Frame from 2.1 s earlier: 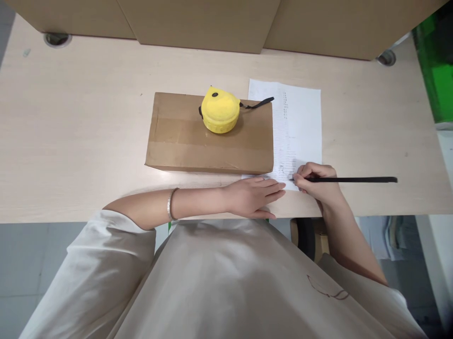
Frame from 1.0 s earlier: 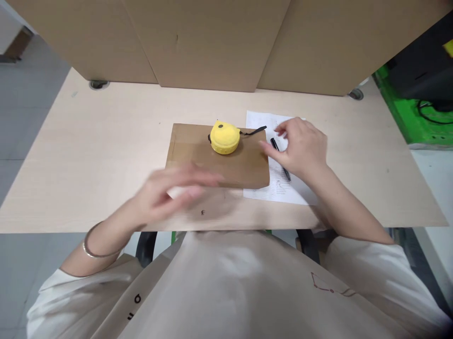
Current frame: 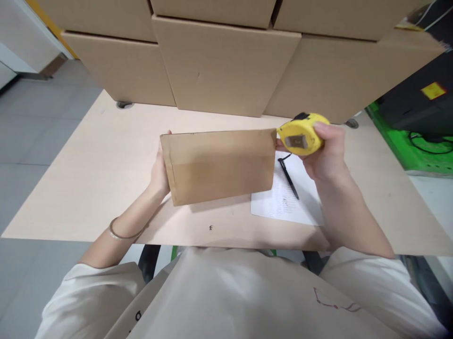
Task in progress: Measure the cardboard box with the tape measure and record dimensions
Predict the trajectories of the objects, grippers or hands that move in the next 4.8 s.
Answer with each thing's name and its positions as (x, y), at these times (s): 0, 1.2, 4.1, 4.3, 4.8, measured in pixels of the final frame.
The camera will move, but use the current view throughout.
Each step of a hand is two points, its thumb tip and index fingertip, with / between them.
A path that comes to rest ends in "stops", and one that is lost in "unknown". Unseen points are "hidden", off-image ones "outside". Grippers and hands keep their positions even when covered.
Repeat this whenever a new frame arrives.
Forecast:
small brown cardboard box: (219, 166) (231, 171) hidden (237, 187) (237, 182)
yellow tape measure: (303, 134) (232, 104) (225, 137) (213, 137) (278, 143)
left hand: (164, 138)/(174, 137) (232, 128)/(225, 90) unknown
right hand: (309, 115)/(276, 129) (218, 89)/(226, 109) (217, 124)/(224, 137) (196, 125)/(215, 137) (273, 133)/(275, 143)

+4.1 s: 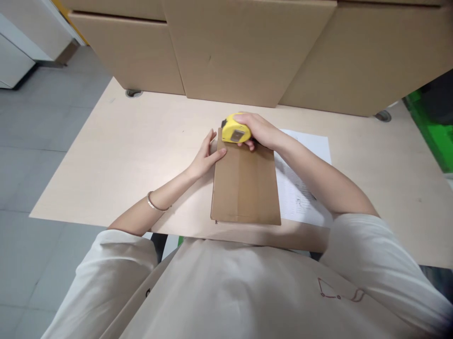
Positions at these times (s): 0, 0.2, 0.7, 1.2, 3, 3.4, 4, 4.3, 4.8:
small brown cardboard box: hidden (245, 182) (245, 178) (245, 177) (237, 167) (238, 171) (237, 169) stops
yellow tape measure: (236, 129) (222, 129) (293, 137) (291, 136) hidden (210, 137) (266, 138) (302, 142) (303, 146)
right hand: (227, 115)/(234, 129) (204, 115)/(224, 129) (289, 125)/(290, 136) (288, 125)/(289, 137) unknown

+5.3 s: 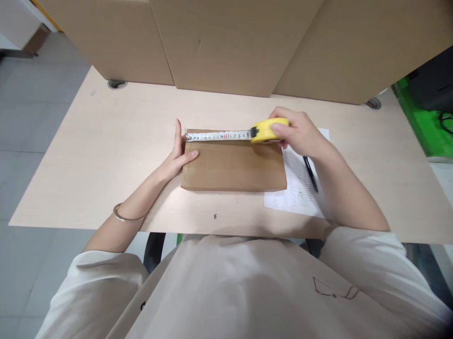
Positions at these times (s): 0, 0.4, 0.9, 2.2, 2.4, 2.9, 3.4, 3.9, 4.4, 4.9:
yellow tape measure: (269, 130) (215, 146) (288, 143) (232, 124) stops
black pen: (310, 172) (310, 172) (310, 172) (310, 172) (304, 165) (348, 184) (336, 195) stops
white printed paper sheet: (299, 171) (299, 171) (299, 171) (301, 169) (296, 165) (292, 157) stops
left hand: (199, 152)/(183, 118) (180, 161)/(193, 127) (186, 170)/(185, 116) (294, 241)/(297, 206) (292, 238)/(288, 200) (294, 232)/(283, 194) (293, 230)/(288, 199) (294, 228)/(288, 197) (293, 228)/(289, 198) (291, 224)/(288, 198)
right hand: (264, 125)/(273, 132) (218, 164)/(210, 133) (285, 139)/(286, 141) (302, 151)/(321, 159) (298, 166)/(312, 174) (295, 177)/(305, 184) (283, 192)/(298, 200) (283, 194)/(297, 201) (284, 193)/(299, 200) (285, 192)/(301, 200)

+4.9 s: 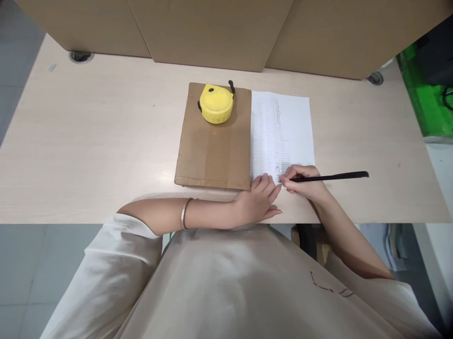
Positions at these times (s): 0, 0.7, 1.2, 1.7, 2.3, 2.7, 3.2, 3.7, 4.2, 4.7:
black pen: (326, 177) (327, 178) (328, 178) (329, 177) (329, 178) (330, 178) (331, 179) (333, 179) (334, 179) (335, 174)

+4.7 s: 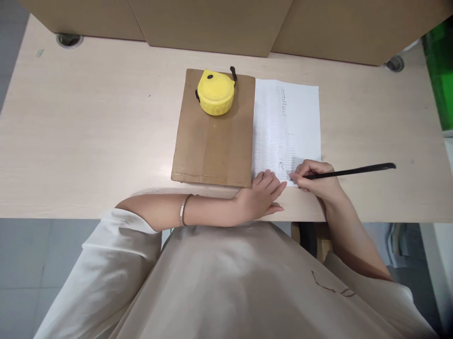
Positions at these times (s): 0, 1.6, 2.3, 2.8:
small brown cardboard box: (215, 128) (215, 128) (219, 139) (219, 138)
yellow tape measure: (215, 92) (215, 92) (254, 82) (269, 128)
black pen: (345, 172) (286, 144) stops

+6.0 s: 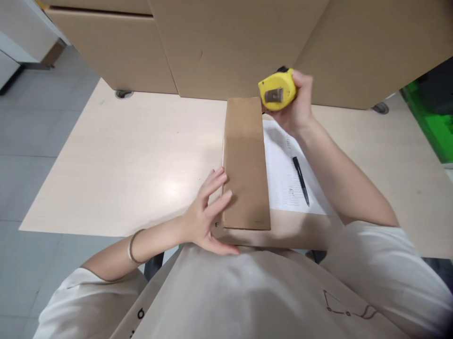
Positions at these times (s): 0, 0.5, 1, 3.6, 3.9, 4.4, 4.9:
small brown cardboard box: (246, 165) (228, 153) (240, 169) (240, 171) (239, 171) (240, 168) (238, 164)
yellow tape measure: (277, 90) (319, 104) (304, 158) (208, 138) (202, 136) (223, 116) (244, 97)
right hand: (289, 65)/(274, 81) (323, 81)/(316, 97) (304, 144)/(297, 158) (194, 131)/(216, 140) (190, 136)/(210, 142) unknown

